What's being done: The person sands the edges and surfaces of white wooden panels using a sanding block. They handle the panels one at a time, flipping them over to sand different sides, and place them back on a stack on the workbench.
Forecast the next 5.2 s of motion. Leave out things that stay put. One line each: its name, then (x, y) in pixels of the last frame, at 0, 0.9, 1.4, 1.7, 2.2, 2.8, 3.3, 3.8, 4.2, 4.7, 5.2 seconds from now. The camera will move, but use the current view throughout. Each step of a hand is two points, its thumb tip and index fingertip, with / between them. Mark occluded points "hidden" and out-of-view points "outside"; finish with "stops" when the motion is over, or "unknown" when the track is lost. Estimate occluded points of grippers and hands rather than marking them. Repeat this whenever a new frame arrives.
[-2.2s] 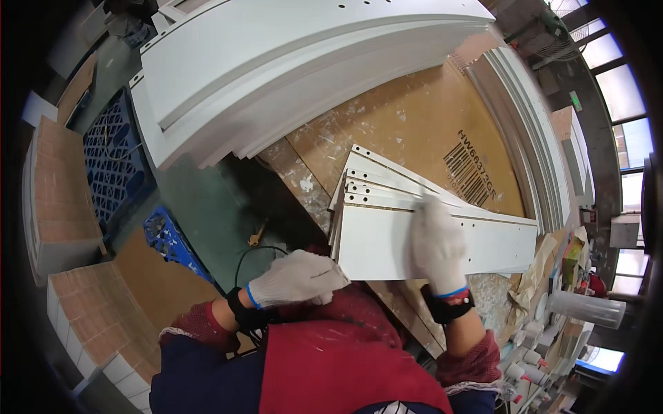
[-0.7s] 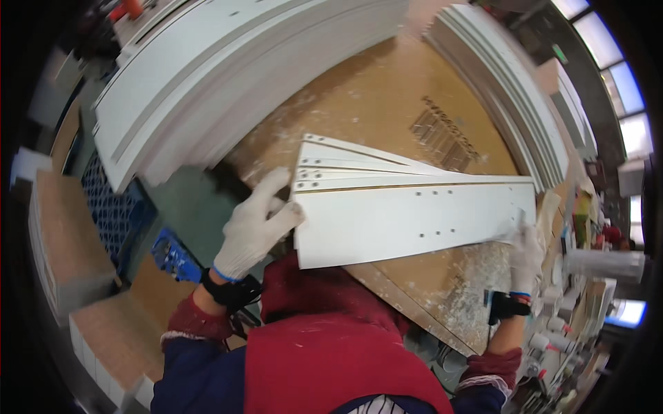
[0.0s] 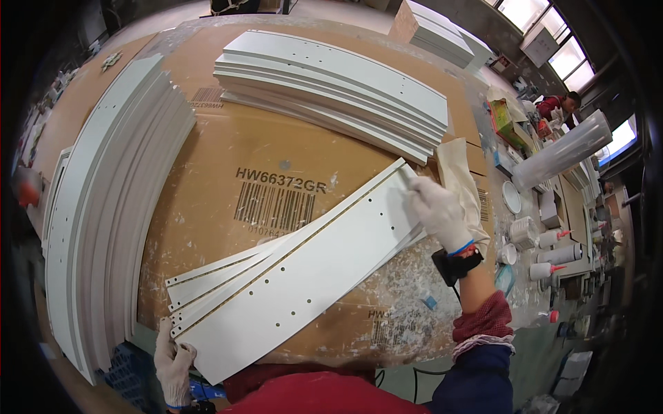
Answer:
white grooved wooden panel: (290, 282) (296, 294) (313, 305) (326, 298) (363, 298) (387, 303) (386, 308) (385, 310) (387, 309) stops
metal scraper blade: (408, 174) (420, 214) (388, 322) (383, 350) (391, 368) stops
small blue sanding block: (429, 302) (429, 302) (429, 302) (429, 302) (438, 297) (416, 402) (409, 400) (403, 403) (358, 411) stops
left hand: (182, 346)/(166, 317) (199, 362)/(191, 346) (219, 377)/(222, 373) (235, 371)/(242, 376) (305, 385)/(311, 378) (362, 375)/(359, 371) (365, 377)/(358, 375) (366, 378)/(362, 375) (370, 379)/(369, 375) stops
right hand: (412, 194)/(412, 186) (418, 201)/(416, 202) (409, 262)/(406, 253) (401, 310)/(403, 296) (437, 304)/(445, 293) (414, 408)/(428, 399) (409, 404)/(418, 399) (403, 407)/(408, 401) outside/(361, 411) stops

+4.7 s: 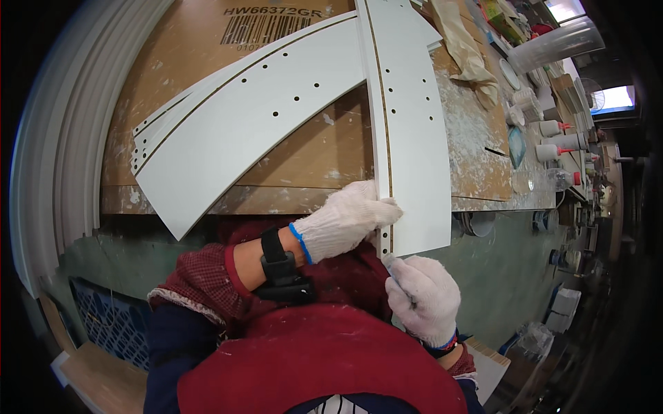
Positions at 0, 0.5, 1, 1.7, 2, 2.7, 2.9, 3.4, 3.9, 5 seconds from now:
white grooved wooden panel: (408, 94) (406, 93) (406, 92) (388, 95) (387, 95) (245, 97) (244, 113) (255, 118) (268, 127) (278, 130)
metal scraper blade: (444, 145) (444, 145) (444, 145) (444, 145) (444, 145) (444, 145) (409, 117) (396, 116) (383, 120) (214, 60)
small blue sanding block: (393, 265) (394, 265) (424, 263) (454, 135) stops
left hand: (407, 209)/(399, 213) (405, 209)/(401, 215) (398, 210)/(391, 215) (361, 257)/(385, 223) (375, 231)/(389, 205) (170, 290)/(166, 267) (169, 285)/(172, 263) (179, 283)/(185, 257) (190, 283)/(189, 270) (153, 280)/(165, 272)
right hand: (394, 280)/(394, 265) (395, 279)/(398, 258) (431, 273)/(436, 260) (452, 148)/(459, 133) (453, 167)/(468, 150) (355, 156)/(346, 145) (403, 140)/(393, 132) (411, 147)/(420, 138) (394, 145)/(400, 141) (270, 124)/(260, 115)

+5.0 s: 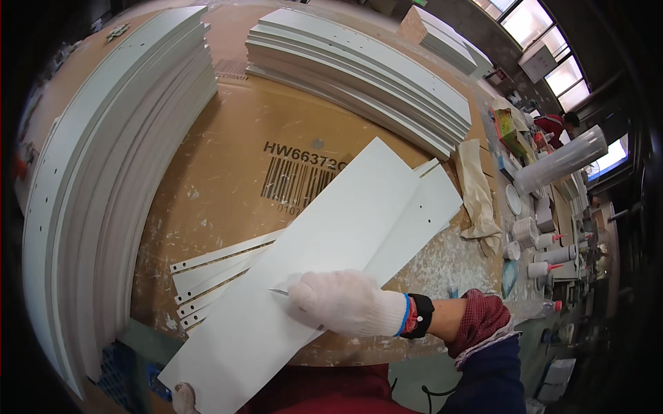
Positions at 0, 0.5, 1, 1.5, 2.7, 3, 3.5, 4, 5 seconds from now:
white grooved wooden panel: (300, 271) (309, 268) (301, 270) (302, 270) (294, 270) (294, 266) (302, 267) (312, 296) (298, 326)
metal scraper blade: (280, 292) (412, 167) (412, 167) (362, 171) (397, 189) (442, 165) (418, 153) (329, 197) hidden
left hand: (181, 383)/(188, 373) (182, 390)/(189, 374) (175, 389)/(180, 378) (173, 385)/(179, 381) (167, 382)/(169, 372) (165, 380)/(168, 370) (180, 384)/(184, 374) (260, 408)/(254, 384) (200, 379)/(260, 360)
right hand: (308, 305)/(299, 294) (424, 173)/(426, 170) (424, 175)/(426, 170) (376, 194)/(376, 189) (399, 216)/(395, 207) (439, 177)/(438, 174) (424, 165)/(424, 158) (351, 189)/(355, 182) (284, 400)/(279, 398)

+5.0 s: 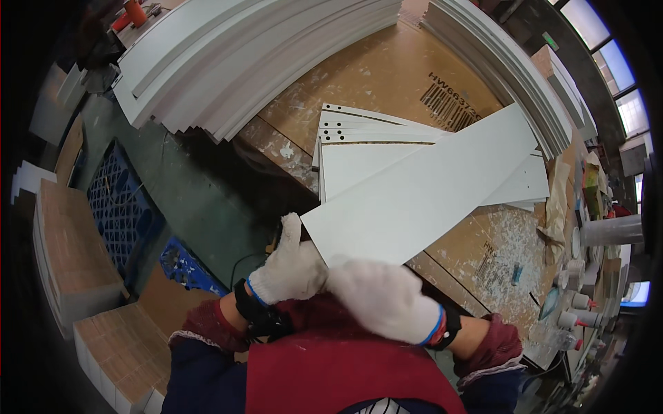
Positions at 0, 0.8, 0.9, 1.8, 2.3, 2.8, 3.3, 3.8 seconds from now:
white grooved wooden panel: (430, 188) (432, 184) (433, 185) (442, 184) (446, 196) (443, 192) (440, 190) (429, 187)
metal scraper blade: hidden (395, 245) (390, 245) (433, 191) (451, 165) (439, 189) (464, 179) (482, 172)
left hand: (287, 208)/(360, 222) (323, 210)/(364, 207) (325, 211)/(367, 208) (357, 238)/(386, 236) (379, 280)/(399, 264) (376, 280)/(392, 267) (359, 254)/(374, 252) (302, 258)/(320, 250)
right hand: (350, 281)/(346, 277) (394, 276)/(392, 270) (395, 274)/(392, 267) (371, 321)/(365, 312) (448, 177)/(452, 174) (448, 215)/(444, 202) (380, 321)/(372, 310) (488, 186)/(489, 186)

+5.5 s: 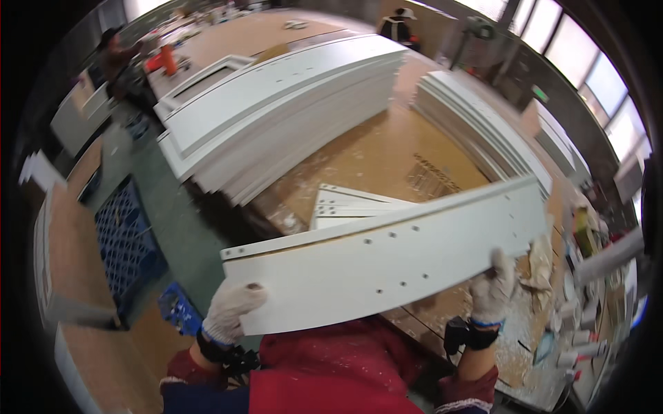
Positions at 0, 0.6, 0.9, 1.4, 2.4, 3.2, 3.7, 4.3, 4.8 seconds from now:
white grooved wooden panel: (399, 259) (262, 86) (264, 67) (272, 57) stops
white grooved wooden panel: (357, 220) (357, 220) (357, 220) (357, 220) (421, 243) (395, 248) (394, 257) (401, 263) (399, 274)
metal scraper blade: hidden hidden hidden hidden (512, 284) (478, 231) (435, 233) (430, 213) (524, 206)
left hand: (257, 290)/(266, 273) (137, 166)/(150, 155) (149, 111)/(158, 106) (150, 205)/(165, 228) (304, 267)/(295, 256) (285, 271)/(294, 280) (289, 280)/(289, 286) (299, 290)/(298, 292) (287, 298)/(286, 299)
right hand: (496, 251)/(495, 234) (406, 270)/(391, 259) (418, 276)/(405, 267) (465, 292)/(457, 290) (505, 291)/(511, 293) (486, 243)/(486, 236) (444, 247)/(445, 240) (449, 227)/(446, 217) (520, 214)/(523, 215)

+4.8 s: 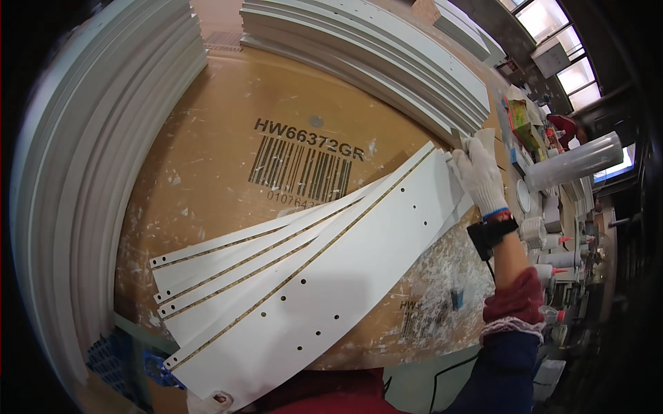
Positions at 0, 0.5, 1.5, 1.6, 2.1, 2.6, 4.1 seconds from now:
white grooved wooden panel: (306, 310) (312, 307) (373, 257) (371, 257) (376, 253) (379, 248) (373, 259)
metal scraper blade: (457, 139) (476, 161) (436, 193) (403, 208) (427, 182) hidden (257, 388)
left hand: (215, 386)/(216, 379) (231, 388)/(226, 374) (274, 372)/(296, 341) (244, 353)/(289, 324) (284, 375)/(305, 349) (306, 383)/(308, 355) (217, 357)/(287, 334)
right hand: (454, 153)/(458, 149) (475, 170)/(479, 169) (427, 211)/(428, 203) (402, 231)/(403, 222) (417, 198)/(421, 190) (252, 340)/(241, 328) (291, 387)/(275, 381)

